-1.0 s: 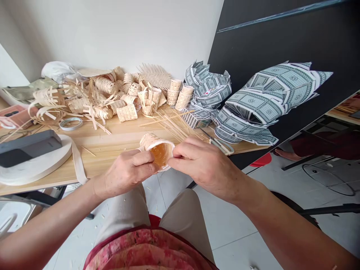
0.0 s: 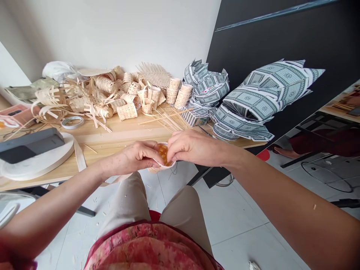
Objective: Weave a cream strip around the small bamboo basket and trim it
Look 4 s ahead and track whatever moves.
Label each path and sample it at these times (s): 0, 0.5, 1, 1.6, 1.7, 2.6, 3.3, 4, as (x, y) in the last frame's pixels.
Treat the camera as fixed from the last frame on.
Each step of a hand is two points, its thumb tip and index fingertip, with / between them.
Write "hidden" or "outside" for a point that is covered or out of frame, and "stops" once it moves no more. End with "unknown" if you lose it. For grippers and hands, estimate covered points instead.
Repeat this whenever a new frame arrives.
small woven bamboo basket: (163, 157) (163, 161) (158, 158) (153, 141) (154, 141) (138, 130) (152, 140) (151, 139)
cream fabric strip: (82, 165) (77, 168) (78, 165) (79, 164) (81, 163) (79, 168) stops
needle with dark thread: (174, 167) (178, 170) (172, 158) hidden hidden (177, 151) (161, 150) (156, 156)
left hand: (163, 165)/(166, 171) (164, 167)/(168, 171) (159, 158)/(164, 161) (158, 144)/(158, 148) (160, 144)/(160, 149) (140, 141)/(145, 140) (146, 144)/(147, 144) (149, 148)/(152, 146)
right hand: (171, 155)/(169, 165) (167, 160)/(169, 170) (164, 152)/(164, 159) (156, 146)/(158, 152) (157, 145)/(161, 153) (218, 150)/(213, 153) (170, 151)/(159, 155) (171, 151)/(154, 147)

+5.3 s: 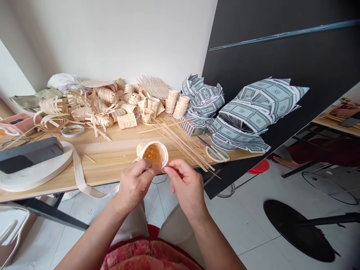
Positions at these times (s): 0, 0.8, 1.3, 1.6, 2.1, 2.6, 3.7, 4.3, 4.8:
small woven bamboo basket: (153, 154) (152, 156) (149, 154) (152, 157) (155, 160) (162, 165) (162, 176) (161, 160) (156, 161)
needle with dark thread: (161, 177) (162, 174) (158, 176) (158, 178) (161, 179) (164, 180) (198, 154) (197, 156) (165, 180)
left hand: (155, 169)/(160, 166) (153, 169)/(159, 168) (148, 166)/(155, 164) (150, 169)/(157, 169) (158, 176)/(162, 174) (162, 177)/(168, 181) (163, 170)/(163, 172) (156, 173)/(164, 175) (150, 182)/(154, 184)
right hand: (166, 166)/(166, 171) (170, 168)/(167, 177) (165, 170)/(165, 177) (167, 170)/(164, 171) (167, 165)/(165, 173) (181, 153)/(180, 158) (234, 123)/(235, 133) (231, 138)/(227, 132) (175, 170)/(171, 179)

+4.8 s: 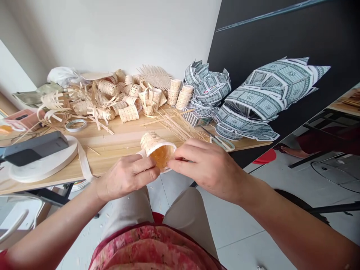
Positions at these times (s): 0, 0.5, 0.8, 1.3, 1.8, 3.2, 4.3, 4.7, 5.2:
small woven bamboo basket: (158, 151) (156, 151) (157, 153) (164, 167) (167, 165) (157, 144) (152, 142) stops
cream fabric strip: (87, 171) (88, 172) (88, 171) (86, 170) (88, 172) (84, 171) (80, 176) (81, 175) (83, 175)
needle with dark thread: (168, 168) (169, 174) (169, 174) (175, 179) (180, 179) hidden (158, 147) (156, 149) (155, 153)
left hand: (153, 171)/(156, 173) (152, 169)/(155, 172) (154, 170)/(159, 171) (166, 172)/(169, 179) (169, 168)/(171, 174) (157, 148)/(160, 150) (150, 145)/(148, 144) (152, 147)/(151, 146) (152, 150)/(155, 149)
right hand: (177, 158)/(173, 167) (171, 159)/(170, 169) (171, 159)/(173, 170) (173, 164)/(171, 173) (170, 165)/(172, 175) (158, 170)/(152, 183) (165, 147)/(156, 153) (168, 147)/(157, 154) (171, 149)/(160, 158)

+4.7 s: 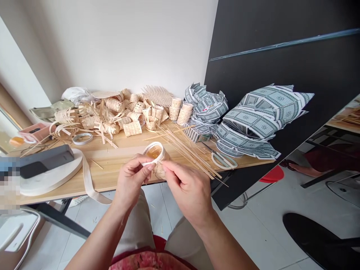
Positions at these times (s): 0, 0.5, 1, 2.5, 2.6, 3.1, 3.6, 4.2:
small woven bamboo basket: (156, 159) (155, 158) (159, 160) (166, 173) (166, 176) (167, 181) (168, 180) (176, 189)
needle with dark thread: (159, 167) (158, 170) (165, 181) (177, 176) (184, 166) (200, 160) (190, 168) hidden
left hand: (156, 164)/(155, 163) (156, 167)/(158, 166) (162, 175)/(167, 174) (168, 182)/(171, 185) (168, 180)/(170, 182) (166, 179)/(165, 180) (172, 180)/(168, 178) (163, 179)/(159, 176)
right hand: (170, 165)/(161, 171) (173, 167)/(163, 175) (173, 171)/(169, 180) (187, 151)/(189, 154) (195, 146)/(198, 148) (227, 135)/(236, 140) (193, 157)/(197, 156) (182, 178)/(185, 184)

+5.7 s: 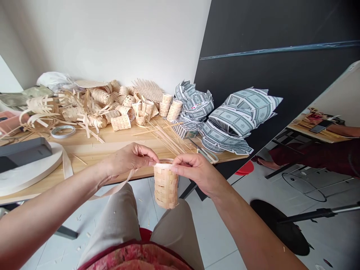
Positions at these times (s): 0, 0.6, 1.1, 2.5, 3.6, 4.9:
small woven bamboo basket: (166, 184) (159, 173) (157, 170) (151, 168) (153, 170) (149, 157)
cream fabric strip: (98, 197) (98, 201) (90, 207) (92, 195) (96, 194) (76, 178)
needle with dark thread: hidden hidden hidden hidden (176, 164) (161, 176)
left hand: (159, 164)/(160, 166) (148, 159)/(153, 164) (155, 157)/(155, 161) (154, 162)/(154, 166) (158, 158)/(152, 160) (150, 176)/(144, 180)
right hand: (171, 167)/(175, 173) (164, 164)/(170, 170) (163, 164)/(168, 171) (157, 161)/(159, 166) (184, 152)/(176, 148) (170, 166)/(170, 177)

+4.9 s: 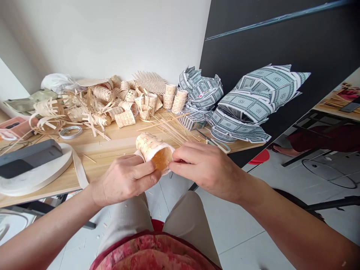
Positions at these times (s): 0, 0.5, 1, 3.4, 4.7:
small woven bamboo basket: (155, 152) (156, 155) (168, 174) (147, 142) (162, 159)
cream fabric strip: (83, 178) (83, 179) (80, 179) hidden (82, 188)
needle with dark thread: (170, 172) (171, 175) (178, 186) hidden hidden
left hand: (157, 172)/(152, 176) (156, 173)/(157, 176) (166, 178)/(171, 185) (140, 152)/(142, 147) (166, 159)/(166, 161)
right hand: (178, 160)/(179, 172) (173, 163)/(174, 173) (173, 170)/(173, 177) (179, 150)/(170, 153) (164, 165)/(163, 170)

